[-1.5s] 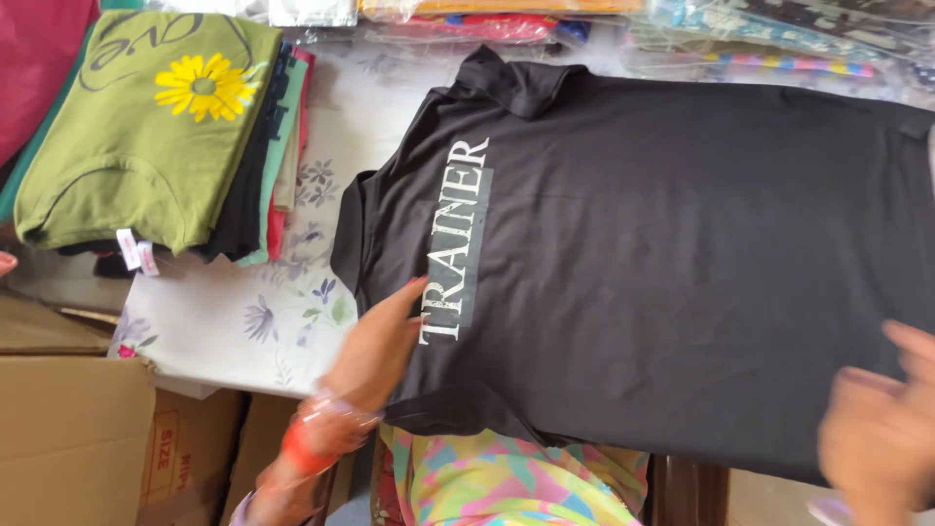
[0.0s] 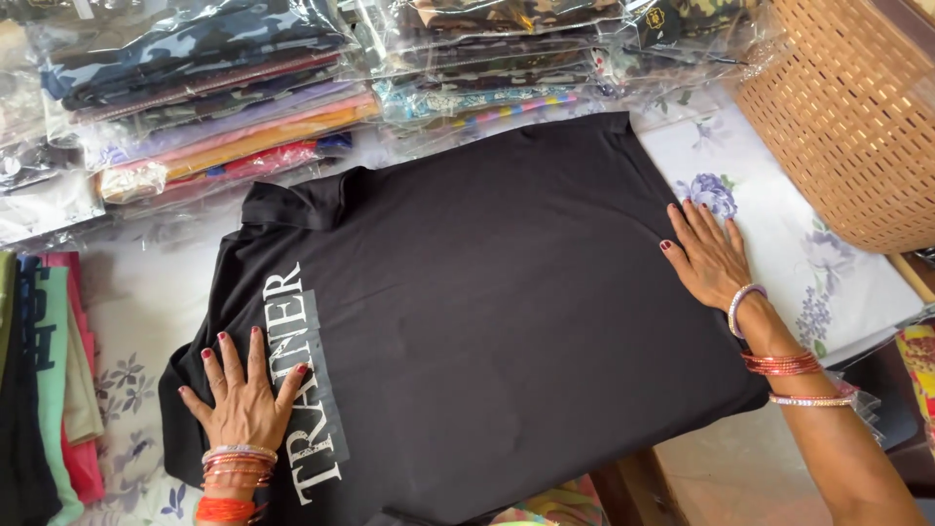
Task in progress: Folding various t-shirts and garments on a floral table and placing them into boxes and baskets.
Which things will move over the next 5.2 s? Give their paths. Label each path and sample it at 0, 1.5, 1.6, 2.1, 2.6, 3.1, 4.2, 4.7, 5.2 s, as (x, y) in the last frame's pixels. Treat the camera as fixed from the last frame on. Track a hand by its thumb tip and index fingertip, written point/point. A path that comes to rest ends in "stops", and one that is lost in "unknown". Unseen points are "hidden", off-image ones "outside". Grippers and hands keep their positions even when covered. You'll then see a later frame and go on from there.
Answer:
black TRAINER polo shirt: (475, 329) (469, 303) (468, 310) (463, 309) (449, 324) (457, 309) stops
left hand: (303, 368)/(252, 330) (207, 240)/(204, 235) (207, 241)/(197, 234) (202, 246)/(191, 237) (217, 250)/(205, 246) (369, 246)/(353, 209) (351, 268)/(328, 229) (227, 263)/(193, 237) (375, 287)/(326, 250)
right hand: (666, 245)/(674, 205) (614, 186)/(626, 153) (613, 187)/(625, 154) (612, 187)/(622, 153) (594, 185)/(605, 152) (501, 219)/(495, 180) (409, 263)/(391, 225) (572, 137)/(580, 109) (428, 297)/(420, 250)

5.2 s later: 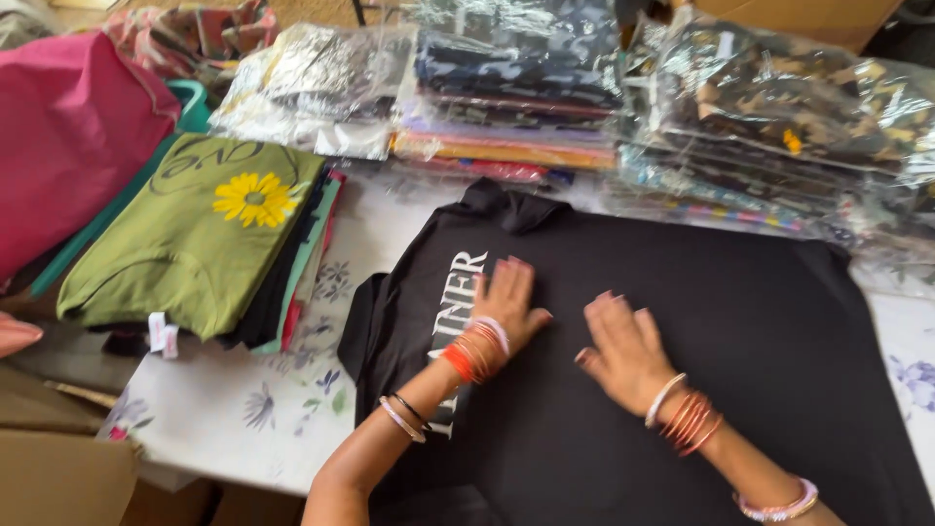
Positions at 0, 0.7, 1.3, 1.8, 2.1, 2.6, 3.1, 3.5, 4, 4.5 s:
left hand: (548, 315)/(525, 265) (445, 304)/(424, 270) (436, 437)/(418, 383) (412, 429)/(392, 375) (535, 479)/(541, 405) (405, 441)/(401, 394) (443, 502)/(438, 439) outside/(445, 492) outside/(416, 506) (420, 460)/(420, 431)

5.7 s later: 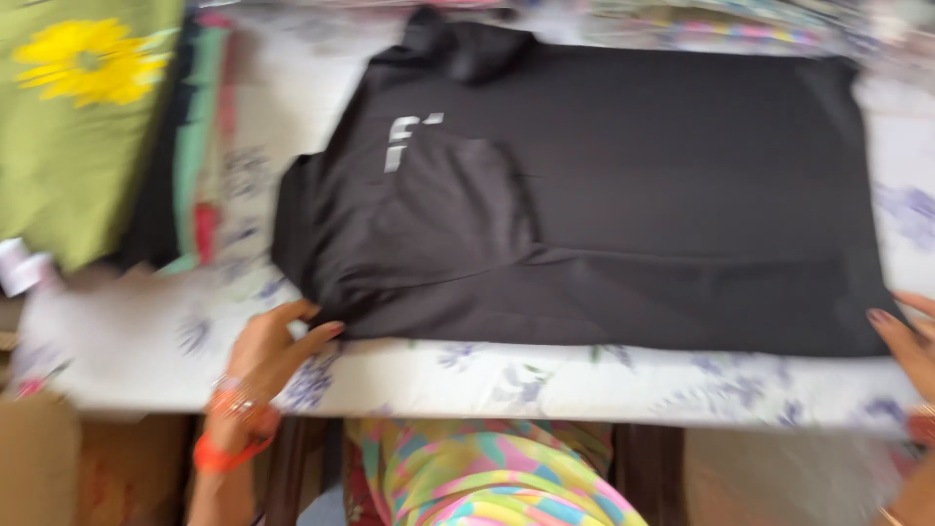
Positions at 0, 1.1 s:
right hand: (885, 322)/(896, 301) (873, 280)/(908, 246)

